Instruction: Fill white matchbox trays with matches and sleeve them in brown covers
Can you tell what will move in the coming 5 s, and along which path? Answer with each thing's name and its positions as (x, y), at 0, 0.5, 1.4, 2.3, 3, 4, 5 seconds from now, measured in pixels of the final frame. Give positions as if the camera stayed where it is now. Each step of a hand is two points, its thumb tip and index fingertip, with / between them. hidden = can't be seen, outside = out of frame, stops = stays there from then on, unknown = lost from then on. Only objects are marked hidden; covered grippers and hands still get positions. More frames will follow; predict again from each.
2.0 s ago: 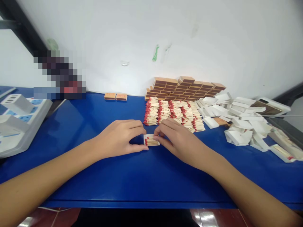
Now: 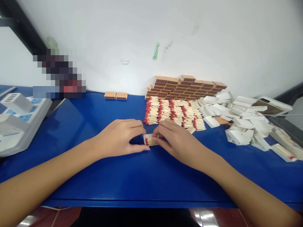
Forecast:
white matchbox tray: (151, 140) (147, 135) (150, 139) (152, 141) (151, 141) (151, 138) (151, 138)
red-tipped match: hidden hidden (162, 131) (164, 125) stops
left hand: (149, 147)/(143, 137) (144, 141)/(140, 133) (148, 145)/(143, 136) (149, 147)/(144, 137) (148, 147)/(144, 137) (148, 143)/(144, 135) (148, 144)/(144, 136)
right hand: (155, 137)/(156, 141) (170, 122)/(170, 126) (167, 131)/(169, 134) (166, 125)/(165, 126) stops

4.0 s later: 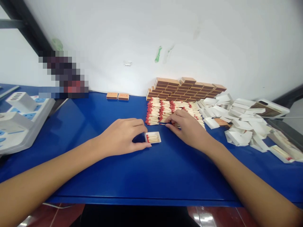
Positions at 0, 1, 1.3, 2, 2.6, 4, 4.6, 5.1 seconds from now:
red-tipped match: (163, 124) (163, 125) (152, 134) hidden hidden hidden hidden hidden
red-tipped match: hidden hidden hidden hidden hidden (161, 125) (157, 125) (153, 136)
right hand: (169, 124)/(167, 125) (166, 124)/(167, 126) (158, 133)/(158, 135) (160, 129)/(160, 131) (172, 122)/(171, 124) (165, 124)/(166, 127) (165, 126)/(165, 128) (157, 132)/(159, 135)

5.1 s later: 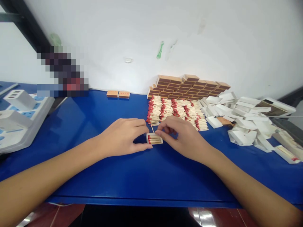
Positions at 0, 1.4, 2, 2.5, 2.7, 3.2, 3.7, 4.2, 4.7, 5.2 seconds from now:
red-tipped match: hidden hidden hidden hidden hidden hidden hidden hidden (159, 124) (151, 133)
right hand: (158, 131)/(160, 134) (160, 127)/(158, 128) (159, 133)/(159, 135) (164, 125)/(161, 125) (163, 125)/(162, 126) (165, 123)/(165, 126) (160, 123)/(160, 126) (158, 123)/(158, 126) (161, 123)/(162, 127) (155, 132)/(155, 135)

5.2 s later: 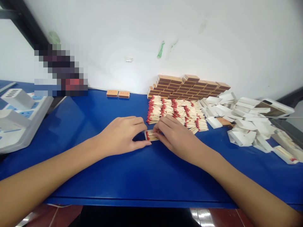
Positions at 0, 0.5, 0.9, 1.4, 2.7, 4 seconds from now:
right hand: (156, 132)/(156, 134) (159, 124)/(155, 126) (157, 125)/(153, 125) (160, 125)/(161, 128) (158, 124)/(158, 126) (163, 122)/(164, 124)

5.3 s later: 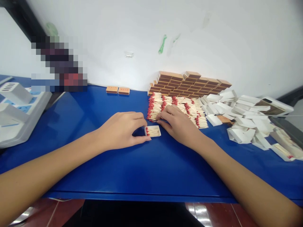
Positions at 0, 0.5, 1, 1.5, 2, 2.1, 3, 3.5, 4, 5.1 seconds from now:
red-tipped match: hidden (157, 122) (158, 123) (158, 124) (158, 124) (158, 122) (151, 130) hidden hidden hidden
red-tipped match: hidden hidden hidden hidden hidden hidden hidden hidden (165, 120) (151, 131)
right hand: (160, 120)/(158, 123) (160, 122)/(161, 125) (161, 122)/(163, 125) (161, 124)/(163, 126) (160, 123)/(163, 125) (161, 121)/(163, 125) (157, 130)/(156, 132) (165, 119)/(164, 122) (168, 119)/(168, 122) (156, 130)/(156, 134)

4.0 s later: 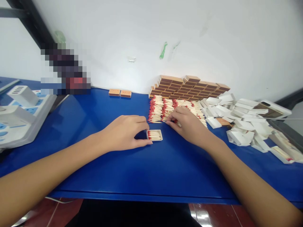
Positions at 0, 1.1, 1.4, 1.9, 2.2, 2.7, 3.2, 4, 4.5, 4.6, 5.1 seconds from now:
red-tipped match: (166, 122) (152, 133) hidden hidden hidden hidden hidden hidden hidden hidden hidden
red-tipped match: hidden hidden hidden hidden hidden (162, 124) (153, 131) hidden hidden hidden hidden
red-tipped match: hidden hidden hidden hidden hidden (158, 123) (158, 123) (157, 126) (157, 128) (155, 129) (154, 131)
right hand: (169, 121)/(169, 124) (157, 132)/(157, 135) (158, 131)/(159, 133) (160, 124)/(159, 126) (160, 123)/(161, 126) (167, 123)/(168, 126) (158, 131)/(159, 133) (160, 125)/(161, 128) (161, 127)/(162, 130) (159, 129)/(160, 132) (160, 130)/(160, 134)

